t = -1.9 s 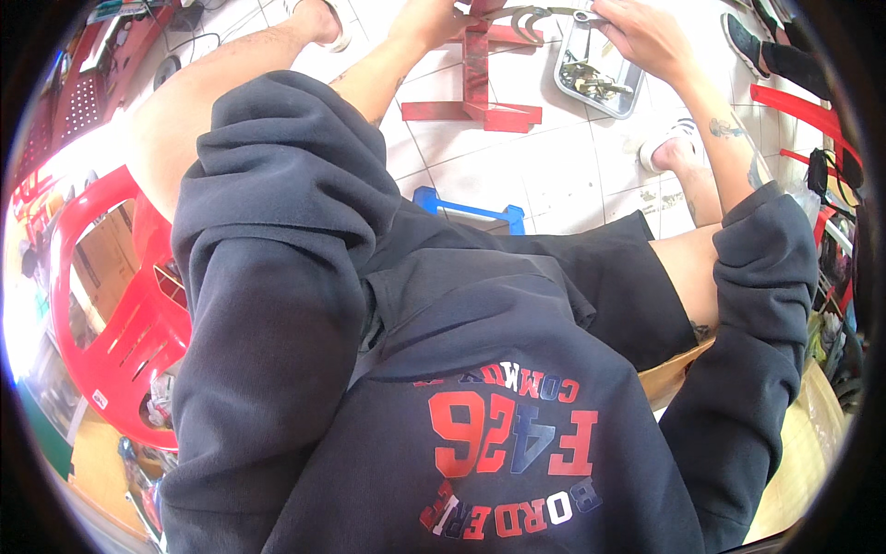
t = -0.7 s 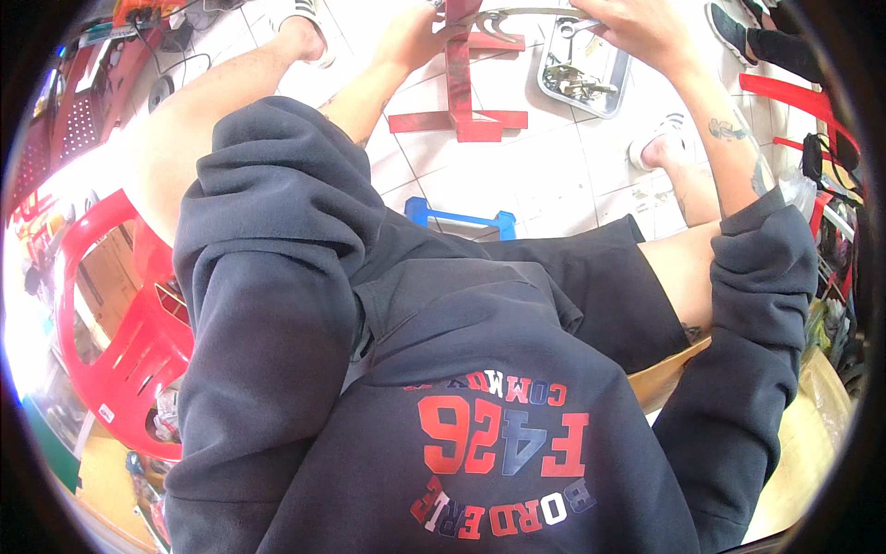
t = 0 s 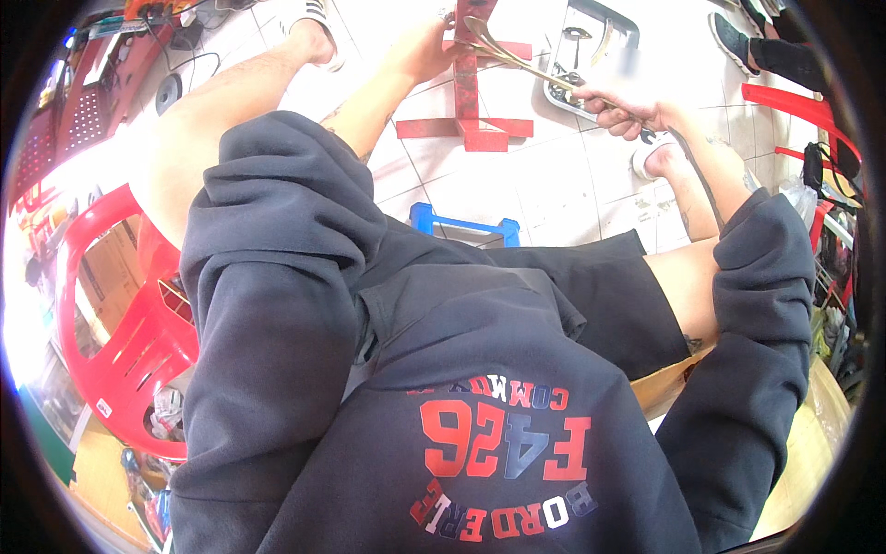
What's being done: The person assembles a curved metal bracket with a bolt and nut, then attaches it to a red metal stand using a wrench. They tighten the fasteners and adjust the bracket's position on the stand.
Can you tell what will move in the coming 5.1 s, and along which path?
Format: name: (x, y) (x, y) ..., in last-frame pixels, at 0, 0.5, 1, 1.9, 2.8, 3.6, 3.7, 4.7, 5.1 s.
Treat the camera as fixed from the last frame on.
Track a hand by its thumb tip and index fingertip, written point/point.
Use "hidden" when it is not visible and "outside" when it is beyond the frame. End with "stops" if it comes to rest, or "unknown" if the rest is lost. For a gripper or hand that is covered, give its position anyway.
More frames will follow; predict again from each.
curved brass-colored metal bracket assembly: (515, 60) (517, 50) (520, 40) (524, 53) (518, 54) (519, 46) (519, 46) (513, 52) (497, 51)
silver combination wrench: (615, 108) (622, 82) (597, 38) (592, 41) (575, 36) hidden hidden (605, 38) (534, 48)
left hand: (469, 51)/(460, 25) (479, 43)/(470, 26) (447, 10)/(467, 16) (473, 37)/(473, 27) (444, 16)/(463, 15) (441, 14)/(460, 18) (441, 14)/(461, 17) (437, 14)/(458, 13) (466, 37)/(459, 29)
right hand: (579, 87)/(596, 112) (579, 74)/(601, 104) (599, 61)/(610, 70) (607, 62)/(620, 69) (592, 57)/(598, 64) (597, 19)/(625, 31) (612, 17)/(639, 33) (601, 47)/(613, 35) (542, 65)/(543, 41)

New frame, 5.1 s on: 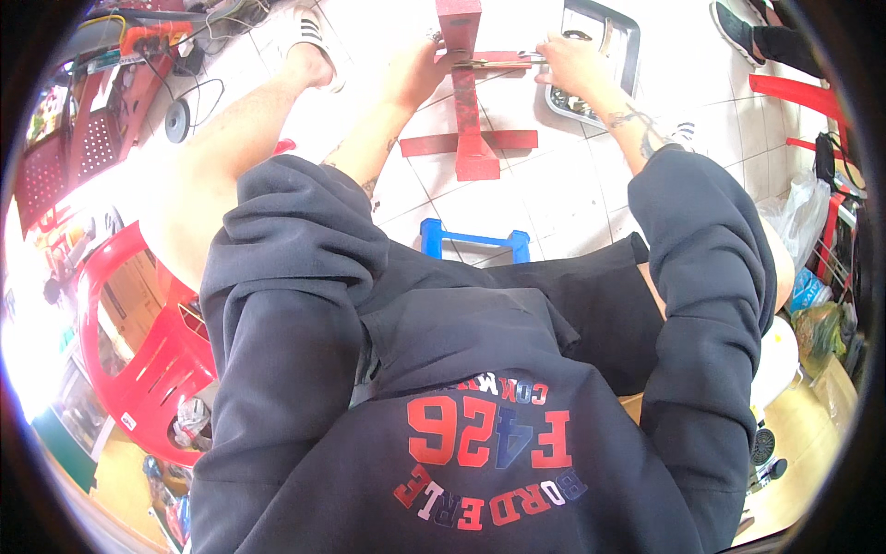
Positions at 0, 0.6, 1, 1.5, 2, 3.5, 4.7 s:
curved brass-colored metal bracket assembly: (496, 64) (492, 72) (580, 20) outside outside outside (525, 90)
silver combination wrench: (533, 57) (519, 74) (636, 78) (612, 82) (623, 60) (626, 103) (558, 106)
left hand: (462, 53)/(455, 44) (478, 58)/(466, 39) (459, 39)/outside unknown
right hand: (543, 74)/(543, 49) (526, 82)/(535, 74) (615, 92)/(626, 89) (574, 36)/(589, 37) (585, 29)/(623, 57) (594, 60)/(624, 78) (565, 108)/(571, 106)

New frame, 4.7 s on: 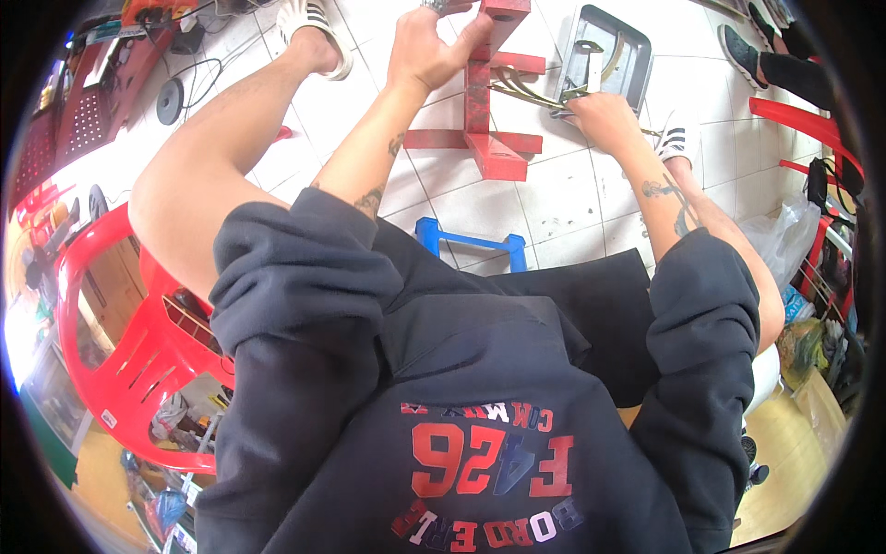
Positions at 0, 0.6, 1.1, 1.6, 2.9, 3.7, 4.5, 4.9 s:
curved brass-colored metal bracket assembly: (533, 94) (508, 64) (510, 62) (510, 57) (505, 58) (518, 86) (503, 72) (506, 78)
silver combination wrench: (565, 112) (541, 79) (539, 72) (598, 116) (554, 69) hidden hidden hidden
left hand: (479, 19)/outside (490, 53)/(487, 35) (482, 51)/(480, 35) (466, 49)/(465, 45) (470, 62)/(465, 53) (479, 83)/(478, 77) (480, 66)/(474, 61) (488, 83)/(484, 74)
right hand: (572, 115)/(577, 114) (555, 81)/(558, 75) (553, 78)/(552, 68) (598, 116)/(602, 112) (569, 77)/(567, 79) outside/(587, 1) (475, 25)/(472, 18) (493, 38)/(490, 37)

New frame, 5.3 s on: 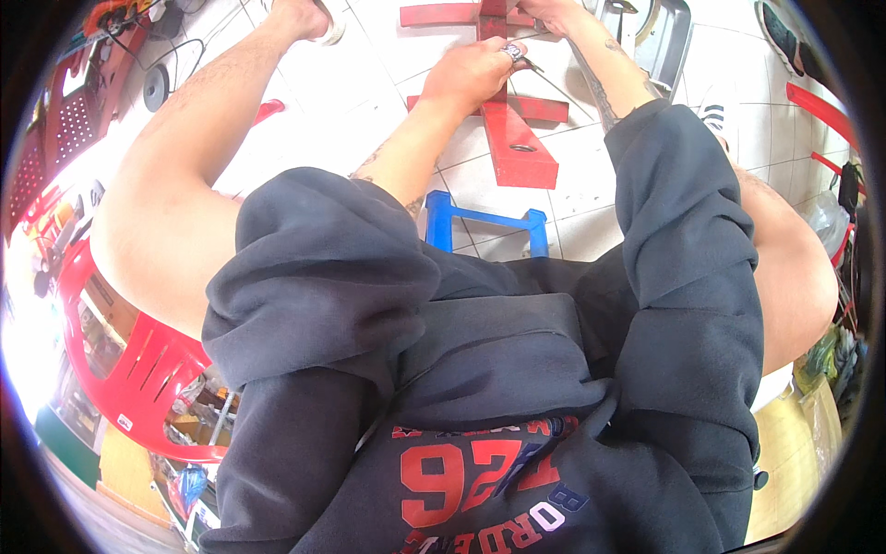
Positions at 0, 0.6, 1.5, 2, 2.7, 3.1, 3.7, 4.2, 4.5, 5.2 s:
silver combination wrench: hidden hidden (537, 29) (535, 30) hidden hidden hidden outside outside outside
small silver bolt: hidden hidden hidden hidden hidden hidden hidden outside outside (512, 7)
left hand: (523, 62)/(517, 49) (500, 73)/(504, 67) (498, 68)/(514, 61) (500, 66)/(514, 63) (508, 59)/(515, 46) (506, 63)/(500, 11) (502, 69)/(495, 11) (499, 80)/(481, 25) (492, 92)/(473, 32) (503, 112)/(496, 98)
right hand: outside outside outside (498, 1)/outside outside (505, 7)/outside outside outside outside outside/(517, 2)

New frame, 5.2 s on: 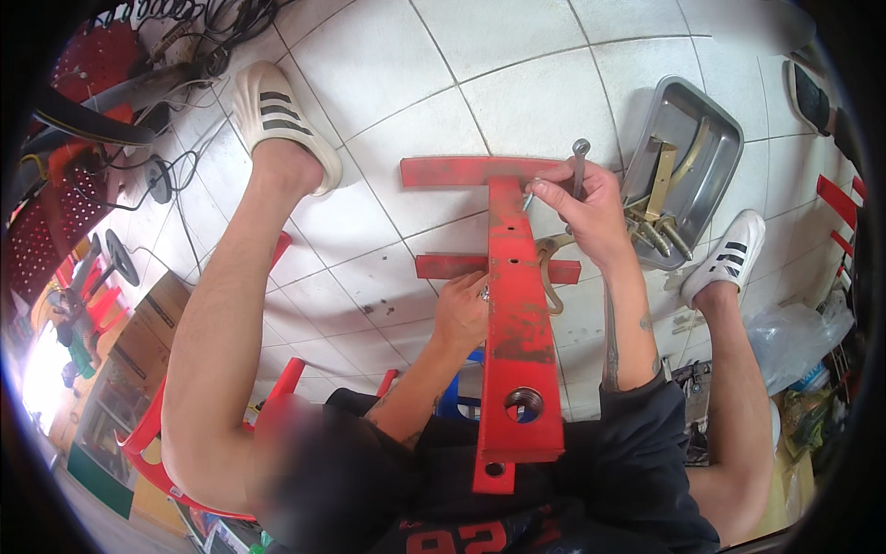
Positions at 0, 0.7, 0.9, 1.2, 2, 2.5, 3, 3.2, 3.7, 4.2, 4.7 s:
silver combination wrench: (579, 169) (564, 180) (569, 180) (569, 177) (563, 179) (548, 170) (578, 180) hidden hidden hidden hidden
small silver bolt: (529, 195) (508, 217) (514, 219) (516, 218) (512, 216) hidden hidden hidden hidden hidden hidden
left hand: (509, 298)/(503, 278) (512, 300)/(503, 284) (511, 300)/(503, 280) (509, 298)/(503, 279) (512, 296)/(507, 276) (511, 268)/(503, 220) (514, 264)/(500, 211) (514, 264)/(503, 214) (517, 259)/(501, 209) (515, 260)/(501, 212) (509, 262)/(498, 218)
right hand: (536, 187)/(536, 182) (515, 204)/(519, 202) (520, 204)/(525, 200) (522, 205)/(530, 200) (517, 208)/(521, 202) (526, 206)/(520, 205) (493, 171)/(506, 149) (500, 180)/(498, 149) (509, 172)/(505, 162) (512, 166)/(511, 166) (512, 188)/(494, 167)

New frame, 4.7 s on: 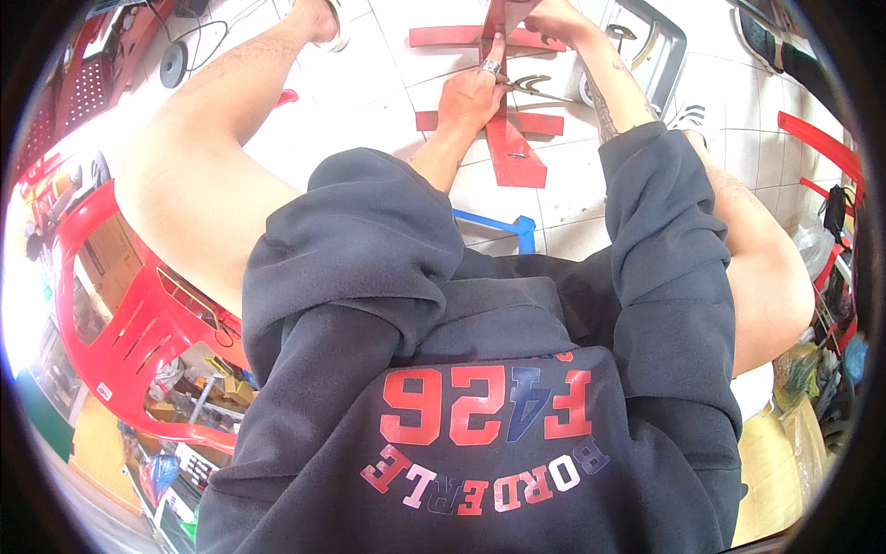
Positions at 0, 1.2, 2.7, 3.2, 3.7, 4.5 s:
curved brass-colored metal bracket assembly: (532, 86) (516, 47) (504, 35) (511, 37) (486, 29) (483, 24)
silver combination wrench: hidden (527, 26) (529, 26) (526, 41) (539, 34) (551, 31)
left hand: (503, 86)/(496, 42) (495, 41)/(490, 36) (491, 38)/(492, 25) (480, 36)/(479, 22) (458, 35)/(452, 22) (448, 29)/(448, 16)
right hand: (508, 20)/(494, 7) (524, 49)/(498, 14) (522, 49)/(519, 34) (527, 50)/(522, 36) (541, 43)/(546, 38) (561, 40)/(581, 32)

